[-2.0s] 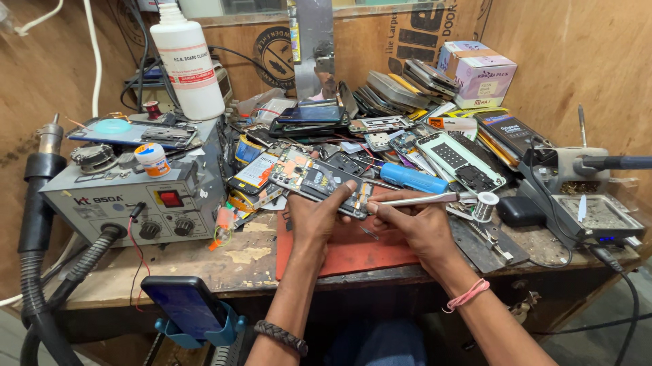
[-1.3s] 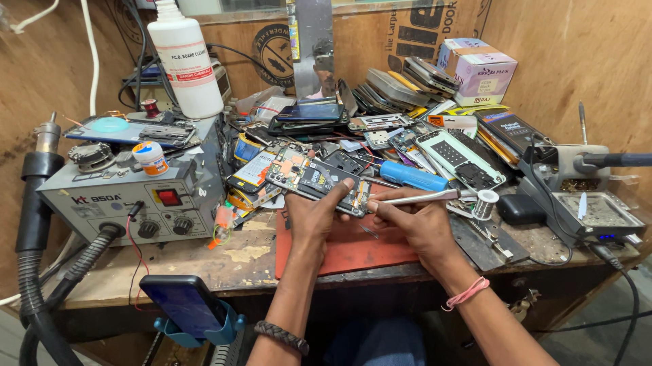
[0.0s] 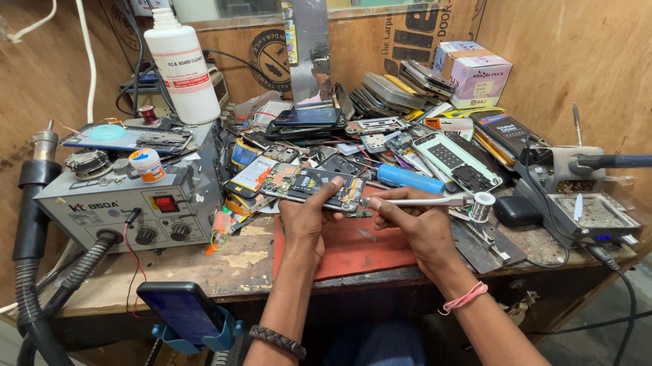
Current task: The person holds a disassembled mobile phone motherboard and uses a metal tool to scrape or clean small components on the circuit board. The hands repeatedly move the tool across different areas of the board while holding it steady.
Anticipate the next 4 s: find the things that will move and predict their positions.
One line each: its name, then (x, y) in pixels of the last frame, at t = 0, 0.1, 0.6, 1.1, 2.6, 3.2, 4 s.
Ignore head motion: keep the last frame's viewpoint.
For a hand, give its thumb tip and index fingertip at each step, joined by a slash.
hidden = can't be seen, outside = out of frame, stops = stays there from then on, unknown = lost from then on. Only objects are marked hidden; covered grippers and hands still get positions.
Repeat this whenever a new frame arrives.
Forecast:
right hand: (376, 204)/(375, 199) (375, 205)/(373, 199) (371, 207)/(369, 201) (371, 215)/(367, 208) (366, 217)/(363, 211) (368, 213)/(367, 207) (364, 216)/(361, 210)

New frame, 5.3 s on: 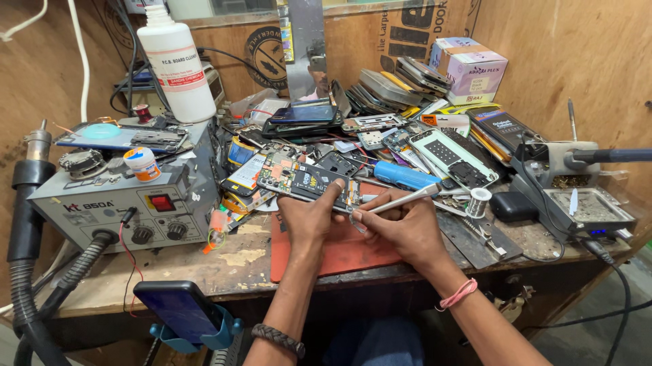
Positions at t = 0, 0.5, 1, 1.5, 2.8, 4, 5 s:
silver metal scraping tool: (399, 201) (401, 201) (402, 201) (404, 198) (413, 194) (413, 196) (418, 193)
left hand: (340, 181)/(333, 181) (338, 182)/(330, 182) (339, 182)/(322, 172) (340, 182)/(319, 168) (341, 184)/(325, 173) (346, 186)/(322, 163) (352, 191)/(324, 160)
right hand: (359, 213)/(363, 212) (361, 212)/(364, 211) (362, 213)/(366, 212) (363, 209)/(367, 210) (370, 202)/(374, 200) (372, 201)/(371, 195) (379, 192)/(378, 187)

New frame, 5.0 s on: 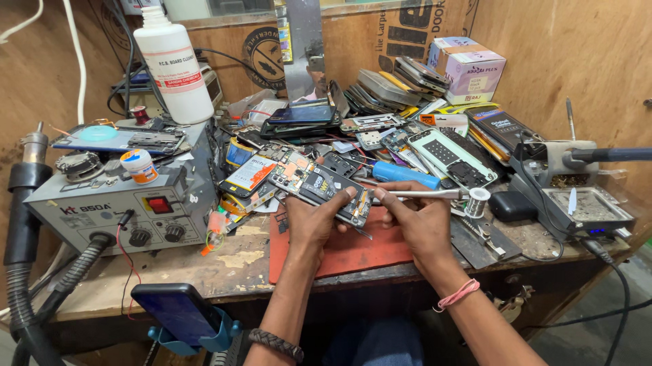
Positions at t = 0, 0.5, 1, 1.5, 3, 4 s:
silver metal scraping tool: (418, 194) (418, 192) (410, 196) (412, 195) (410, 195) (404, 201)
left hand: (352, 192)/(324, 161) (347, 191)/(323, 167) (336, 181)/(322, 176) stops
right hand: (379, 193)/(378, 189) (384, 192)/(383, 191) (370, 203)/(370, 199) (372, 201)/(371, 197) (371, 203)/(368, 198) (367, 212)/(364, 205)

